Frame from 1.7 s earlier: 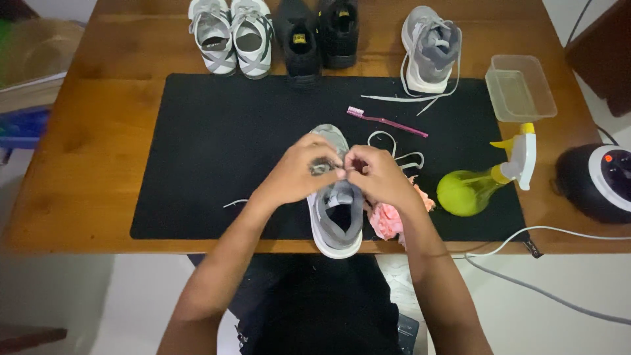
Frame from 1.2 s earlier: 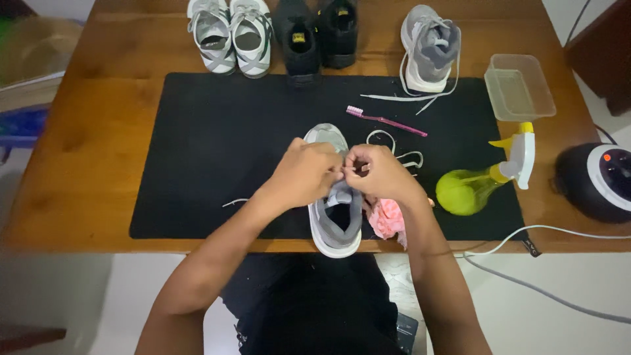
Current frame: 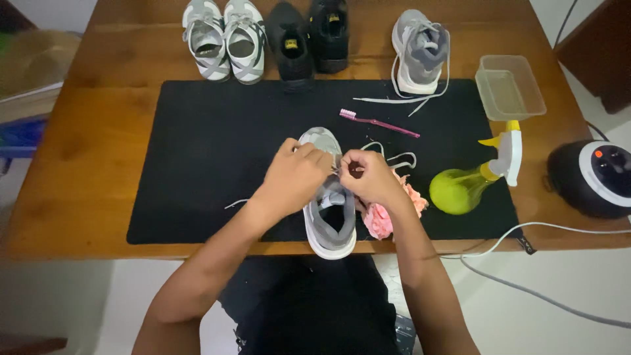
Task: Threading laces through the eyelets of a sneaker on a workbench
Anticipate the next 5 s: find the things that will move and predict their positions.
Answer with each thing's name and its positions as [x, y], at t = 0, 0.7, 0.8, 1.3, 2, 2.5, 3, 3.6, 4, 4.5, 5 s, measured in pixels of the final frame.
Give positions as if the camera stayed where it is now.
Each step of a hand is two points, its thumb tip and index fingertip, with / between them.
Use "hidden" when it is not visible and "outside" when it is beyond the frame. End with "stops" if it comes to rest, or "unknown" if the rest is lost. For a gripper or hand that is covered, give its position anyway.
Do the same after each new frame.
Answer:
light grey shoelace: [335, 170] [328, 170] [330, 173] [295, 169] [326, 176] [290, 174] [251, 179] [262, 176] stops
left hand: [318, 168]/[320, 170] [321, 180]/[324, 165] [329, 181]/[331, 174] [264, 153]/[261, 155] [331, 186]/[330, 177] [274, 167]/[270, 170] [208, 163]/[206, 162] [322, 202]/[321, 173] [322, 202]/[327, 169] [325, 202]/[324, 169] [327, 202]/[322, 170]
right hand: [338, 174]/[343, 173] [340, 173]/[343, 173] [339, 172]/[341, 174] [340, 174]/[342, 176] [340, 173]/[343, 175] [340, 173]/[342, 177] [340, 177]/[342, 175] [331, 166]/[333, 169] [358, 154]/[365, 138] [336, 168]/[338, 166] [332, 184]/[328, 164]

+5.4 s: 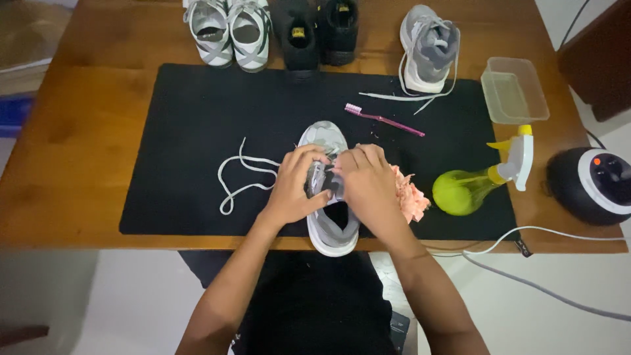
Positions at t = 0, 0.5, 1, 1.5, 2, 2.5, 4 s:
light grey shoelace: [266, 166] [267, 166] [261, 163] [324, 162] [322, 166] [323, 169] [321, 171]
left hand: [335, 198]/[327, 163] [335, 196]/[330, 163] [328, 164]/[327, 159] [321, 159]/[324, 161] [317, 166]/[313, 166] [330, 189]/[310, 171] [340, 193]/[326, 165]
right hand: [334, 169]/[341, 167] [392, 150]/[393, 151] [335, 164]/[335, 161] [337, 159]/[338, 156] [335, 165]/[333, 161] [338, 166]/[341, 164] [338, 170]/[337, 169]

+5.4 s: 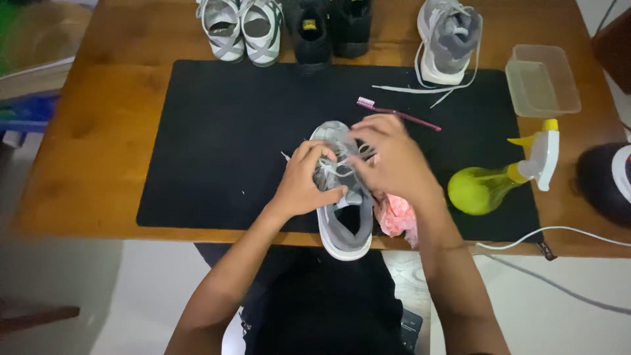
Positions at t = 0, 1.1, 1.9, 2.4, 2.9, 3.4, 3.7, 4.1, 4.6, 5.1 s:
light grey shoelace: [341, 165] [333, 168] [334, 166] [354, 160] [388, 141] [385, 152] [351, 167] [336, 159] [332, 155] [318, 152]
left hand: [346, 188]/[334, 161] [341, 189]/[332, 160] [340, 191]/[333, 160] [339, 193]/[332, 161] [339, 191]/[332, 160] [337, 192]/[334, 162] [344, 186]/[337, 181] [303, 148]/[300, 156] [310, 134]/[311, 147] [269, 123]/[269, 136]
right hand: [355, 162]/[349, 140] [345, 170]/[346, 166] [351, 167]/[355, 163] [370, 138]/[383, 107] [343, 174]/[346, 172] [443, 110]/[448, 115] [336, 184]/[339, 158] [356, 174]/[351, 167] stops

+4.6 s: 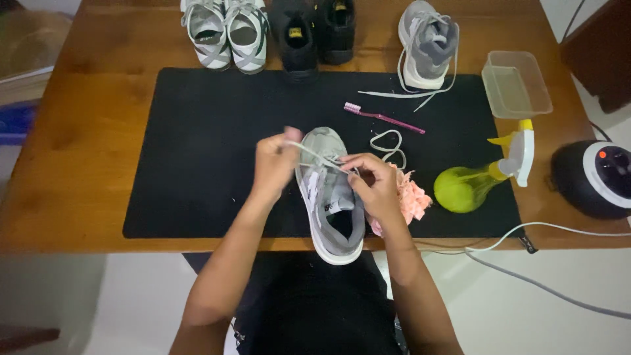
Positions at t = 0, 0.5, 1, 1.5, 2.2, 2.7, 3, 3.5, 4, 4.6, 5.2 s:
light grey shoelace: [323, 160] [309, 157] [332, 167] [341, 168] [347, 169] [327, 165] [329, 165] [330, 161] [330, 166] [331, 168] [335, 174]
left hand: [301, 140]/[302, 153] [259, 130]/[260, 143] [315, 177]/[317, 146] [333, 174]/[339, 169] [318, 167]/[326, 154] [319, 168]/[322, 166] [320, 168]/[319, 164] [321, 167]/[315, 163] [321, 164]/[312, 165] [322, 165]/[314, 170] [331, 164]/[314, 173]
right hand: [347, 175]/[341, 171] [347, 175]/[340, 171] [347, 175]/[342, 173] [347, 177]/[342, 173] [386, 154]/[384, 145] [332, 166]/[333, 161] [333, 165]/[339, 157] [340, 164]/[346, 157] [336, 161]/[343, 160] [331, 162]/[349, 168] [338, 157]/[363, 165]

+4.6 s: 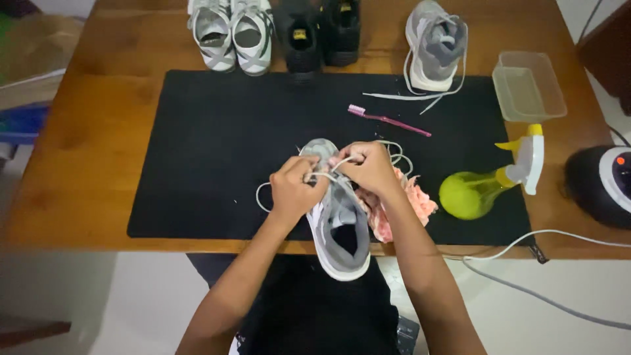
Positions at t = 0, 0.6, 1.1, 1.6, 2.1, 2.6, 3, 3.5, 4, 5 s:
grey and white sneaker: [333, 209] [333, 209] [324, 214] [325, 221] [325, 220] [320, 218] [317, 218] [318, 220] stops
light grey shoelace: [331, 172] [335, 178] [330, 175] [312, 179] [310, 185] [294, 171] [297, 182] [320, 187] [324, 189] [329, 186]
left hand: [322, 168]/[314, 174] [331, 168]/[314, 177] [286, 150]/[300, 179] [315, 161]/[312, 179] [307, 177]/[303, 135] [261, 131]/[272, 166] [283, 174]/[265, 140] [332, 199]/[325, 183] [315, 190]/[302, 199] [324, 188]/[325, 181]
right hand: [332, 166]/[350, 172] [339, 161]/[365, 170] [364, 130]/[361, 163] [327, 206]/[314, 183] [336, 209]/[319, 197] [335, 206]/[322, 203] [336, 204]/[321, 202] [332, 203]/[320, 194] [338, 204]/[329, 180] [336, 201]/[338, 168]

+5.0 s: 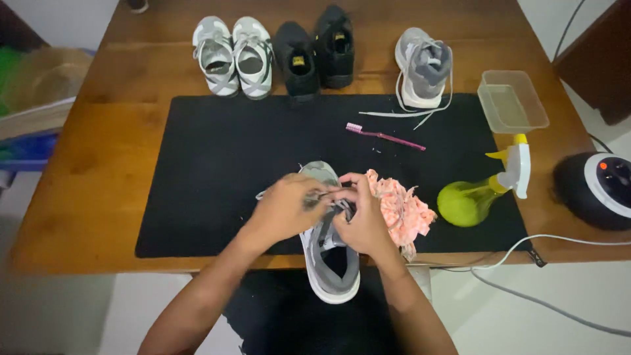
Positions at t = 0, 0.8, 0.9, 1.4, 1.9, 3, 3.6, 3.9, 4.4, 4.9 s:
light grey shoelace: [333, 199] [331, 207] [324, 206] [291, 209] [259, 214] [249, 210] [296, 201] [248, 207] [230, 215] [231, 216]
left hand: [328, 201]/[329, 194] [323, 205]/[318, 204] [313, 209]/[306, 207] [257, 219]/[252, 220] [174, 225]/[173, 228] [335, 208]/[329, 210] [282, 199]/[275, 200] [175, 188]/[175, 194] [333, 229]/[330, 172] [325, 225]/[330, 187]
right hand: [340, 213]/[340, 182] [340, 219]/[337, 183] [342, 216]/[338, 186] [344, 217]/[338, 190] [344, 216]/[334, 197] [347, 211]/[369, 184] [349, 212]/[364, 188] [363, 210]/[373, 191] [331, 214]/[331, 202] [388, 191]/[380, 187]

